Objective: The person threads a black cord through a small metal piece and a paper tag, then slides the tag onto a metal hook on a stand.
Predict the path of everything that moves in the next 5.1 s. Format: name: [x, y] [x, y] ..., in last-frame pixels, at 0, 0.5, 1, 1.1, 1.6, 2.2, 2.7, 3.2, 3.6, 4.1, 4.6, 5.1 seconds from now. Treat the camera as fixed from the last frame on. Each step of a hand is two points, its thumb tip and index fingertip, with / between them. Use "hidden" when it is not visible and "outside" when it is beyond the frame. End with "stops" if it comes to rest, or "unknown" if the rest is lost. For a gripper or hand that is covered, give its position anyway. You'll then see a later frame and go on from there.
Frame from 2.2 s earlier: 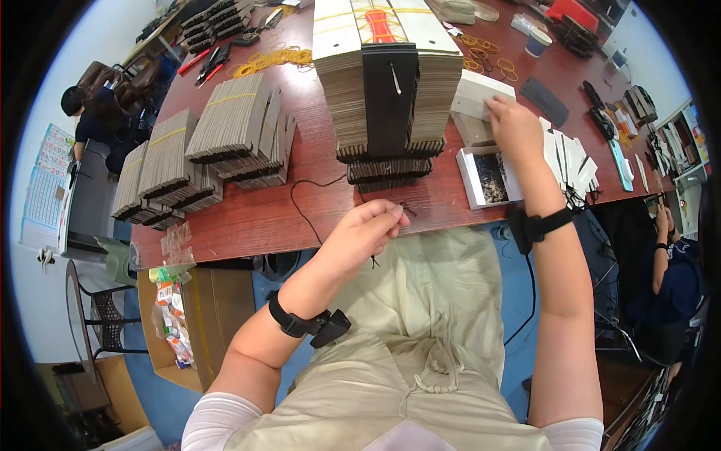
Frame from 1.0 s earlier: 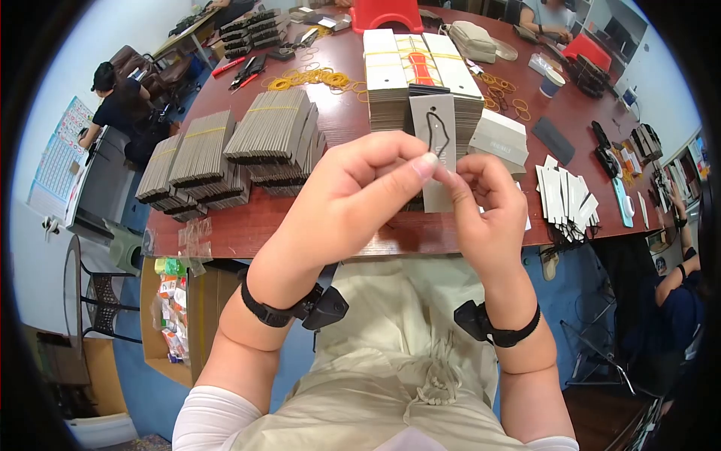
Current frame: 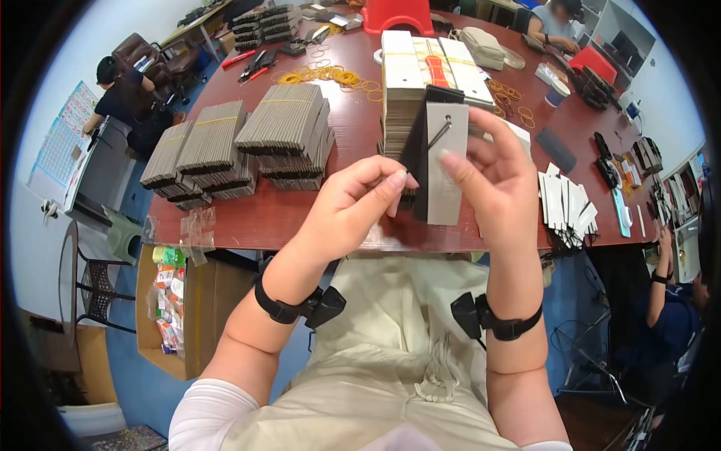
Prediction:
black cord: [434, 140] [435, 155] [443, 169] [426, 183] [456, 195] [438, 209] [444, 209] [425, 230] [443, 236] [581, 239] hidden hidden
white paper tag: [446, 163] [417, 197] [422, 191] [414, 197] [421, 213] [418, 270] [425, 224] [409, 235] [433, 236] [566, 208] hidden hidden
black paper tag: [418, 160] [432, 184] [428, 209] [428, 214] [428, 237] [427, 261] hidden hidden hidden hidden hidden hidden
black cord: [335, 193] [335, 193] [335, 193] [335, 193] [335, 193] [335, 193] [335, 193] [335, 193] [335, 193] [335, 193] [335, 193] [366, 202]
left hand: [400, 181]/[409, 187] [404, 195]/[412, 202] [400, 198]/[407, 210] [392, 198]/[402, 208] [383, 212]/[383, 204] [424, 240]/[430, 197] [423, 244]/[430, 204] [413, 252]/[421, 215] [430, 253]/[444, 219] [364, 222]/[362, 215] [337, 263]/[341, 241] [357, 257]/[359, 252]
right hand: [449, 156]/[461, 122] [447, 150]/[442, 143] [476, 129]/[456, 129] [486, 133]/[453, 121] [495, 184]/[488, 151] [438, 203]/[430, 202] [455, 197]/[448, 195] [445, 224]/[449, 236] [456, 242]/[463, 257] [583, 232]/[579, 238] [433, 233]/[436, 223] [404, 235]/[412, 226]

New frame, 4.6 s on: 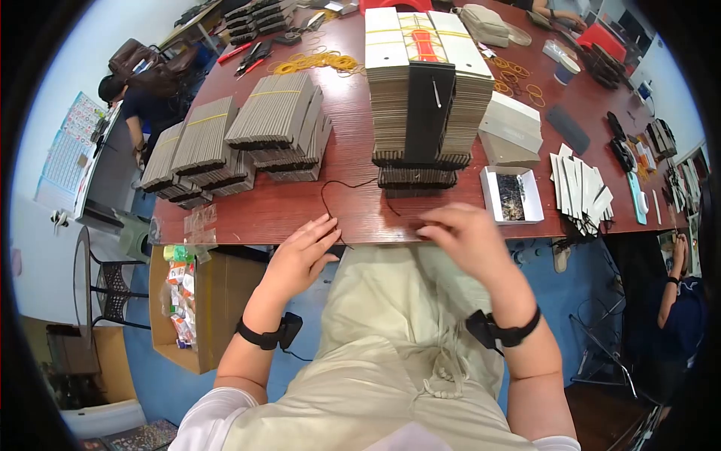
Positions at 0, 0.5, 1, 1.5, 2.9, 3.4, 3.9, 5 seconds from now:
black cord: [336, 183] [361, 192] [428, 268] [431, 277] [440, 226] [440, 223] [437, 219] [447, 221]
small metal piece: hidden hidden hidden hidden [513, 197] [446, 229] [440, 225] hidden
left hand: [336, 257]/[339, 234] [354, 250]/[356, 245] [422, 258]/[423, 265] [425, 254]/[431, 254] [431, 228]/[433, 230] [430, 223]/[432, 223] [427, 222]/[431, 223] [429, 230]/[433, 220]
right hand: [433, 223]/[437, 213] [404, 226]/[412, 216] [442, 260]/[439, 241] [439, 259]/[446, 259] [518, 191]/[518, 189] [461, 228]/[455, 229] [448, 228]/[441, 214] [432, 247]/[434, 241]

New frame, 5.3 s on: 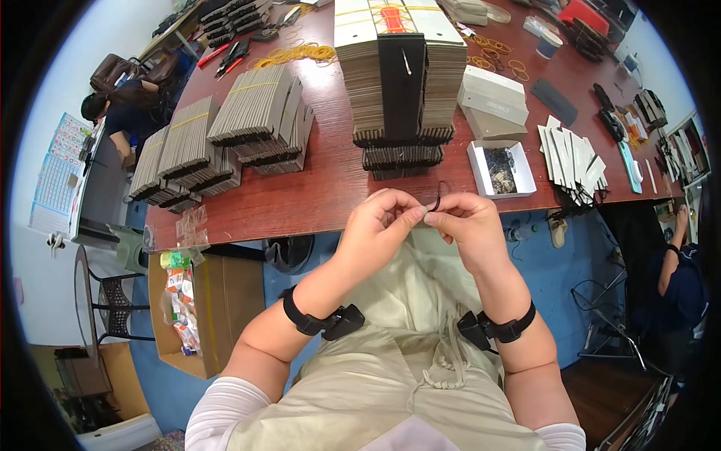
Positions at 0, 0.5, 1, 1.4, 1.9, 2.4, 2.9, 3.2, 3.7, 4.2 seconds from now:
black cord: [437, 197] [432, 200] [443, 199] [450, 195] [439, 200] [424, 238] [439, 228] [423, 223] [432, 223] [414, 210]
left hand: [417, 214]/[415, 210] [413, 215]/[413, 208] [409, 225]/[412, 221] [413, 211]/[417, 208] [411, 219]/[415, 215] [407, 232]/[413, 225] [412, 229]/[415, 230] [403, 229]/[402, 234] [428, 208]/[430, 230] [411, 196]/[423, 218]
right hand: [429, 215]/[432, 212] [435, 207]/[440, 206] [433, 215]/[443, 216] [434, 222]/[445, 221] [446, 209]/[452, 209] [436, 232]/[428, 222] [432, 230]/[428, 225] [447, 226]/[447, 224] [480, 144]/[485, 130] [500, 118]/[499, 100]

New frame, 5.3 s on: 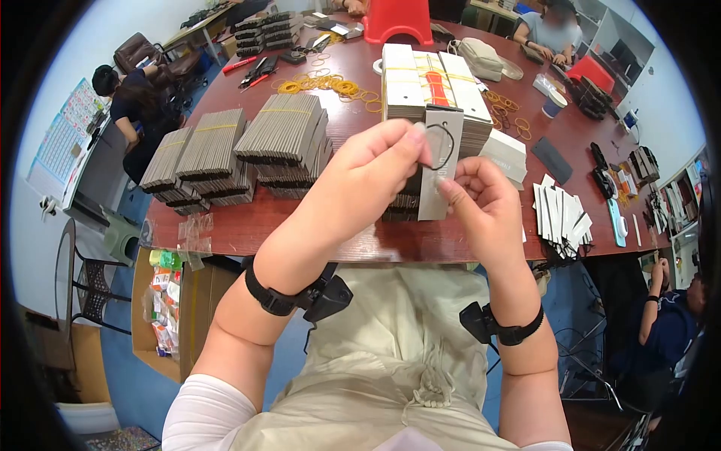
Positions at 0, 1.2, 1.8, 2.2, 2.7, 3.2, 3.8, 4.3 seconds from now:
black cord: [439, 147] [428, 159] [428, 172] [445, 186] [411, 214] [419, 219] [424, 221] [423, 239]
white paper tag: [439, 165] [450, 176] [418, 194] [405, 210] [391, 230] [410, 244] [414, 235] [404, 239]
black paper tag: hidden [432, 199] [428, 204] [409, 238] [396, 239] hidden hidden hidden
left hand: [417, 136]/[424, 163] [386, 201]/[393, 203] [393, 217]/[397, 227] [377, 225]/[385, 221] [373, 218]/[382, 208] [401, 254]/[415, 213] [412, 254]/[422, 216] [407, 257]/[418, 221]
right hand: [441, 182]/[453, 175] [443, 197]/[443, 168] [439, 155]/[435, 161] [483, 163]/[464, 160] [440, 212]/[430, 183] [424, 211]/[420, 205] [431, 215]/[428, 212] [441, 233]/[440, 241]

